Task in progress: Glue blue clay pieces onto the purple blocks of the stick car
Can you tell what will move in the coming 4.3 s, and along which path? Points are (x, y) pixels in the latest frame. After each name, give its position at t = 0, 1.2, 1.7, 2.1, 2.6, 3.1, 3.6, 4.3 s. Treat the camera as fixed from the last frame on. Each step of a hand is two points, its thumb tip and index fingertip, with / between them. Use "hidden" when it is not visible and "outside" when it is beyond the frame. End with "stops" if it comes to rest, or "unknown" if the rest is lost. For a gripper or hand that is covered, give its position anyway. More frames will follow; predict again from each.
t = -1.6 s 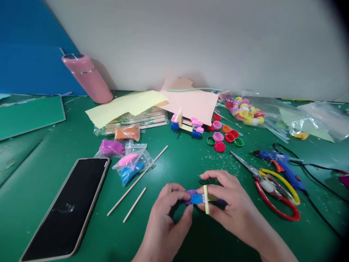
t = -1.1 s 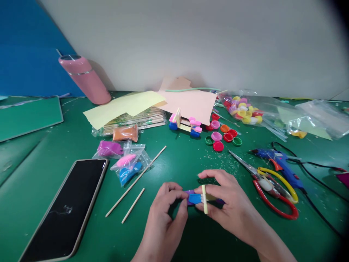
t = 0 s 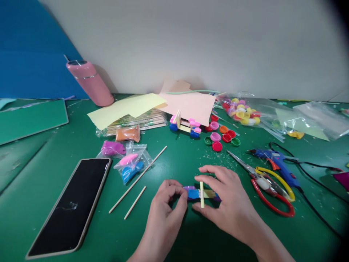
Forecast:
left hand: (186, 192)/(190, 199) (187, 191)/(191, 198) (188, 206)/(193, 191) (191, 212)/(190, 192) (188, 203)/(188, 189) (195, 210)/(191, 191) (190, 210)/(190, 192) (199, 220)/(194, 194)
right hand: (197, 200)/(195, 180) (198, 197)/(188, 173) (197, 197)/(189, 171) (196, 196)/(190, 170) unknown

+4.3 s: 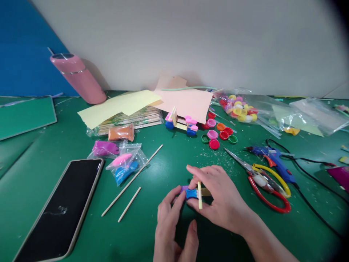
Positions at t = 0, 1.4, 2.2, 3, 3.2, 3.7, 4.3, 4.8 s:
left hand: (195, 221)/(190, 194) (188, 213)/(189, 188) (183, 201)/(189, 186) (187, 198)/(195, 192) (187, 197)/(195, 192) (188, 198)/(196, 193) (194, 201)/(201, 196) (195, 199)/(201, 197)
right hand: (193, 197)/(184, 171) (198, 194)/(190, 168) (199, 196)/(189, 169) (200, 196)/(189, 170) (200, 196)/(189, 169) (205, 196)/(192, 168) (208, 195)/(196, 168) (208, 195)/(195, 168)

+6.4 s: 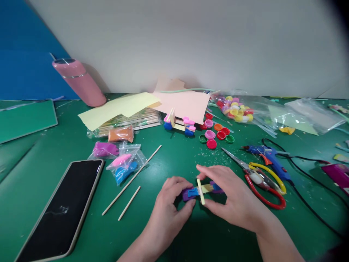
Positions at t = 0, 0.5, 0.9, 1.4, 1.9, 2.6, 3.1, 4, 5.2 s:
left hand: (191, 199)/(195, 190) (192, 199)/(194, 188) (189, 198)/(190, 183) (189, 198)/(190, 191) stops
right hand: (208, 197)/(196, 170) (205, 189)/(196, 182) (194, 182)/(195, 187) (196, 185)/(197, 189) (195, 185)/(195, 189) (195, 185)/(195, 190) (198, 169)/(190, 165) (197, 214)/(187, 193) (212, 211)/(210, 196)

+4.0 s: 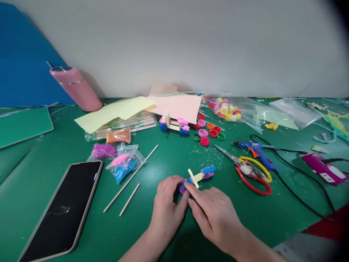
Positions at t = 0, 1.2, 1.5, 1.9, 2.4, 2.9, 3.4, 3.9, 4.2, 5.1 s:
stick car with purple and blue clay blocks: (196, 178) (197, 180) (196, 180) (197, 179) (197, 178) (202, 182) (202, 187) stops
left hand: (186, 190)/(187, 184) (187, 192)/(186, 184) (183, 193)/(186, 186) (179, 192)/(183, 192) (184, 193)/(188, 195) (195, 206)/(202, 207) (198, 207)/(199, 213) (202, 199)/(202, 207) stops
right hand: (193, 202)/(183, 185) (206, 198)/(203, 186) (197, 195)/(192, 177) (197, 194)/(190, 176) (196, 191)/(188, 178) (209, 192)/(196, 187) (214, 201)/(210, 200) (210, 201)/(212, 209) stops

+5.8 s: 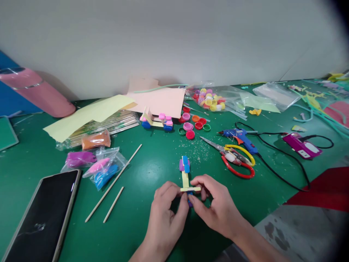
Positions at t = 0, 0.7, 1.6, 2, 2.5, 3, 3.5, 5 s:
left hand: (184, 195)/(187, 203) (186, 204)/(187, 201) (188, 201)/(186, 201) (190, 202)/(187, 198) (191, 200)/(190, 198) stops
right hand: (194, 197)/(192, 190) (191, 194)/(189, 192) (197, 194)/(193, 186) (200, 197)/(196, 184) (193, 192)/(189, 188) (198, 192)/(192, 181) (201, 192)/(203, 201) (206, 205)/(195, 199)

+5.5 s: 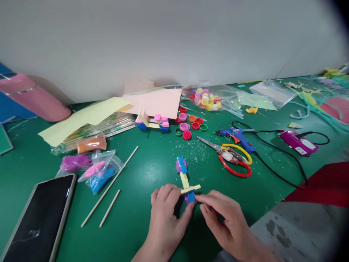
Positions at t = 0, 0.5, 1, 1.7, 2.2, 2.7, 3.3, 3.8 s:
stick car with purple and blue clay blocks: (185, 182) (185, 182) (185, 181) (181, 182) (176, 181) stops
left hand: (190, 201)/(188, 198) (189, 201)/(187, 198) (189, 200)/(188, 197) (180, 204)/(181, 196) (172, 206)/(171, 193) (171, 205)/(175, 194) (176, 202)/(172, 199) (174, 199)/(177, 197)
right hand: (204, 211)/(194, 204) (201, 204)/(193, 192) (200, 204)/(194, 198) (196, 210)/(185, 203) (184, 199)/(181, 202) (180, 195)/(182, 203) (184, 193)/(183, 199) (184, 192)/(184, 200)

